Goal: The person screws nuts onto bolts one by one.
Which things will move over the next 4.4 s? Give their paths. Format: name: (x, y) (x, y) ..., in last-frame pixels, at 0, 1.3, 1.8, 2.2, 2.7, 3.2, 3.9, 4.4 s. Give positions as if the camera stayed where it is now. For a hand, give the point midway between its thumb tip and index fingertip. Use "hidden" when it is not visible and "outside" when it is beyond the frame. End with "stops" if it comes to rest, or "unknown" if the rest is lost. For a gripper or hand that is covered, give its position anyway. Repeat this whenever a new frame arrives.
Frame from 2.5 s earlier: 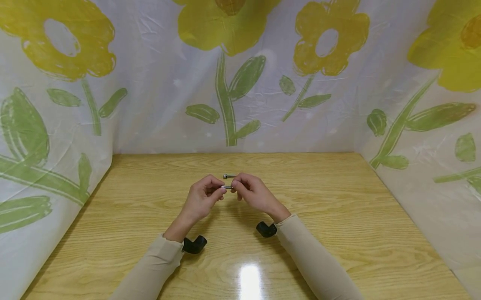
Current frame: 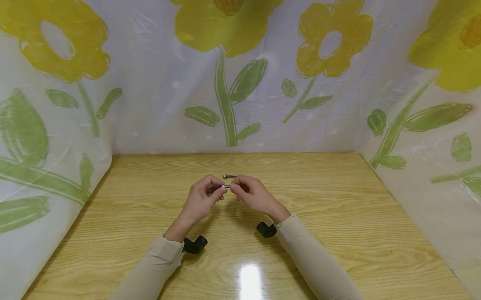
left hand: (221, 187) (227, 196) stops

